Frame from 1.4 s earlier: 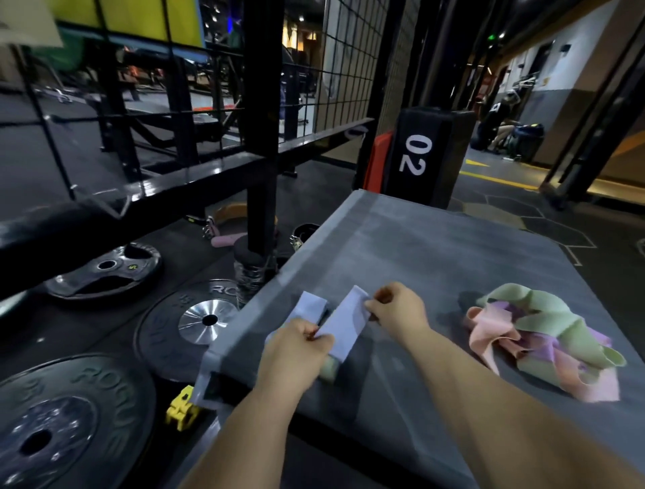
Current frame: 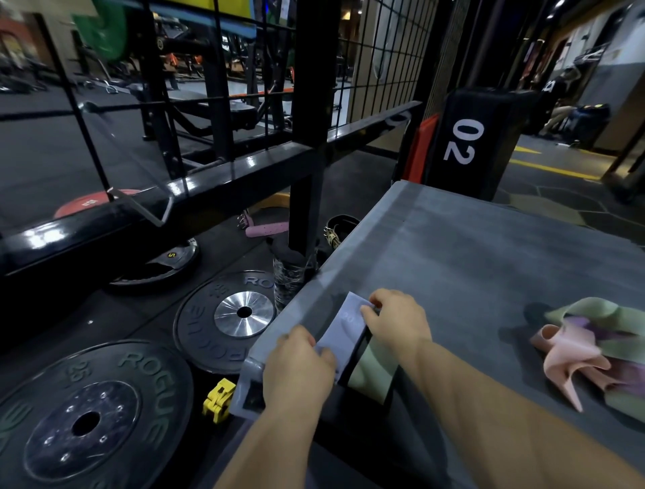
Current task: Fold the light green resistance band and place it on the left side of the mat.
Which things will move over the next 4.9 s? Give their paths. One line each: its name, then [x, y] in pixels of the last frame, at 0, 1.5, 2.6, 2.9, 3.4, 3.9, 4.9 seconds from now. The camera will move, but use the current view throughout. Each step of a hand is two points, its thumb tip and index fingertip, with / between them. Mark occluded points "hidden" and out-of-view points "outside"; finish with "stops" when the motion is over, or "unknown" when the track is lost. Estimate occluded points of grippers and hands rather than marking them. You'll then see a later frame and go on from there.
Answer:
light green resistance band: [610, 325] [610, 325] [610, 325] [610, 325] [632, 340] [619, 341] outside
pink resistance band: [568, 355] [568, 355] [568, 355] [568, 355] [568, 355] [568, 355] [603, 319]
left hand: [321, 346]/[314, 347] [331, 347]/[326, 320] [604, 451]/[586, 434] outside/[637, 391] [611, 317]/[580, 307] [570, 303]/[546, 308] [592, 230]/[582, 229]
right hand: [371, 306]/[372, 310] [357, 322]/[352, 294] outside outside outside outside outside

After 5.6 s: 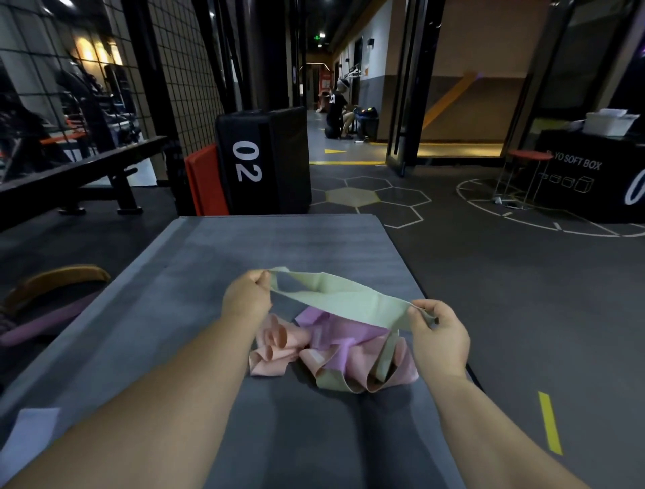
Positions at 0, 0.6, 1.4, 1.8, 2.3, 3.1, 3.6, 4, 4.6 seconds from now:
light green resistance band: [345, 298] [316, 449] outside outside [339, 485] outside [320, 482] outside outside
left hand: [263, 271]/[269, 276] [192, 441]/[202, 414] [258, 477]/[239, 421] [300, 451]/[297, 442] [257, 455]/[252, 450] [186, 464]/[188, 460] [192, 466]/[186, 476] [195, 488]/outside outside
right hand: [414, 310]/[412, 305] [413, 421]/[410, 426] [416, 488]/[446, 424] [413, 482]/[434, 436] [417, 467]/[415, 443] outside/[413, 480] [446, 456]/[431, 445] [428, 463]/[427, 450] outside

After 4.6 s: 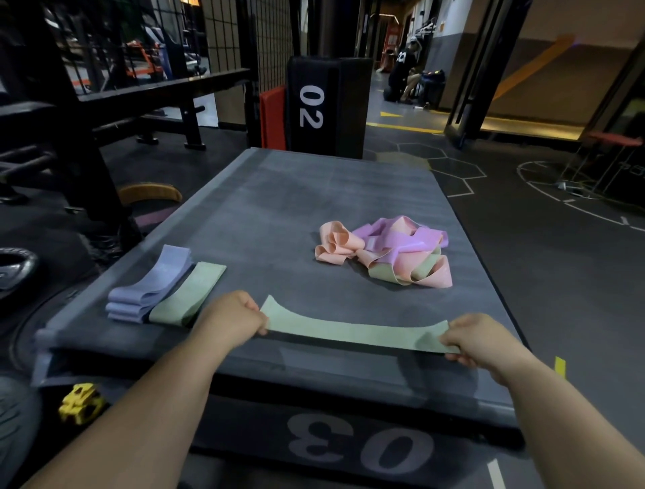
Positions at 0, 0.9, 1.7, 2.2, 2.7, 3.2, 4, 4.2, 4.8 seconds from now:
light green resistance band: [355, 333] [372, 316] [391, 331] [389, 341] [386, 343] [387, 344] [389, 329] [387, 317] [391, 329]
left hand: [263, 324]/[255, 320] [369, 327]/[359, 318] [357, 345]/[358, 308] [353, 352]/[348, 323] [352, 353]/[349, 323] [360, 337]/[347, 328] [355, 334]/[341, 323] [357, 328]/[351, 320] [354, 345]/[369, 343]
right hand: [447, 343]/[446, 342] [367, 320]/[367, 339] [421, 320]/[424, 318] [423, 331]/[433, 329] [423, 336]/[429, 330] [421, 335]/[428, 328] [424, 319]/[425, 317] [432, 316]/[426, 312] [421, 318]/[422, 312]

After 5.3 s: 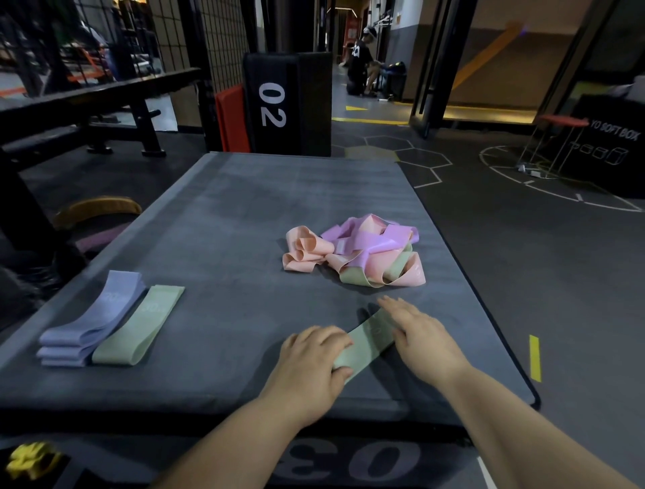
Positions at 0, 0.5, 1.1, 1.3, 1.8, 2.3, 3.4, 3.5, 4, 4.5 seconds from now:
light green resistance band: [366, 343] [362, 346] [363, 345] [364, 344] [362, 344] [349, 339] [132, 317] [133, 319] [138, 321] [139, 322]
left hand: [352, 358]/[355, 331] [344, 360]/[347, 323] [345, 351]/[336, 354] [341, 350]/[334, 350] [340, 352]/[322, 345] [330, 357]/[314, 349] [88, 339]/[58, 353] [84, 338]/[51, 356] [97, 337]/[74, 358] [94, 347]/[80, 367]
right hand: [401, 326]/[376, 295] [379, 333]/[379, 303] [406, 323]/[379, 297] [400, 321]/[395, 299] [394, 318]/[406, 327] [380, 309]/[391, 317] [167, 278]/[176, 276] [168, 281]/[175, 279] [175, 285]/[175, 282] [164, 284]/[168, 273]

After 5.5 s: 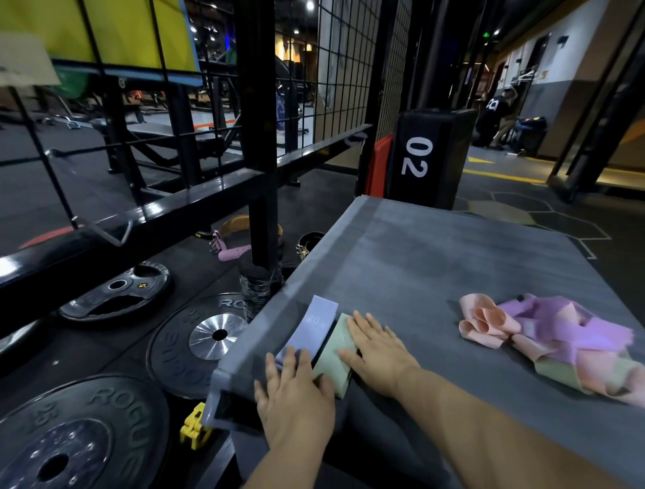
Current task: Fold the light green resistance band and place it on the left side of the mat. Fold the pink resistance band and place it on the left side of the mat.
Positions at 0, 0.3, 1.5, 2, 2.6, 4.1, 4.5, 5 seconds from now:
pink resistance band: [487, 321] [487, 321] [487, 321] [487, 321] [486, 320] [575, 454] [545, 453] [524, 444]
left hand: [320, 367]/[300, 339] [321, 369]/[298, 340] [444, 381]/[437, 359] [508, 388]/[500, 379] [475, 332]/[470, 324] [467, 421]/[488, 402] [451, 413]/[471, 402] [435, 408]/[442, 401]
right hand: [342, 347]/[348, 314] [341, 349]/[348, 316] [465, 377]/[460, 358] [548, 388]/[539, 377] [519, 335]/[506, 327] outside outside outside/[639, 453]

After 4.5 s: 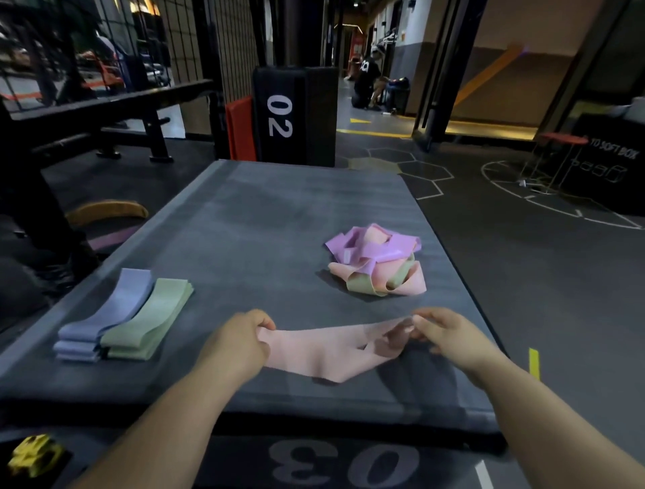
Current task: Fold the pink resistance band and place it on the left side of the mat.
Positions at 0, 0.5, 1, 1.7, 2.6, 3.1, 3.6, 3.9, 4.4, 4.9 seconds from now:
pink resistance band: [336, 349] [324, 348] [332, 330] [350, 335] [330, 345] [323, 360] [332, 363] [327, 364] [346, 355] [372, 347]
left hand: [256, 342]/[276, 327] [244, 342]/[252, 334] [242, 329]/[234, 337] [253, 326]/[247, 333] [247, 339]/[243, 326] [230, 352]/[230, 337] [279, 343]/[283, 339] [323, 338]/[320, 336] [341, 357]/[336, 317] [338, 362]/[337, 320]
right hand: [412, 318]/[410, 316] [405, 325]/[406, 327] [419, 319]/[423, 320] [444, 322]/[436, 325] [412, 324]/[418, 342] [425, 352]/[437, 359] [380, 347]/[374, 346] [334, 351]/[340, 343] [371, 346]/[362, 343] [412, 331]/[403, 325]

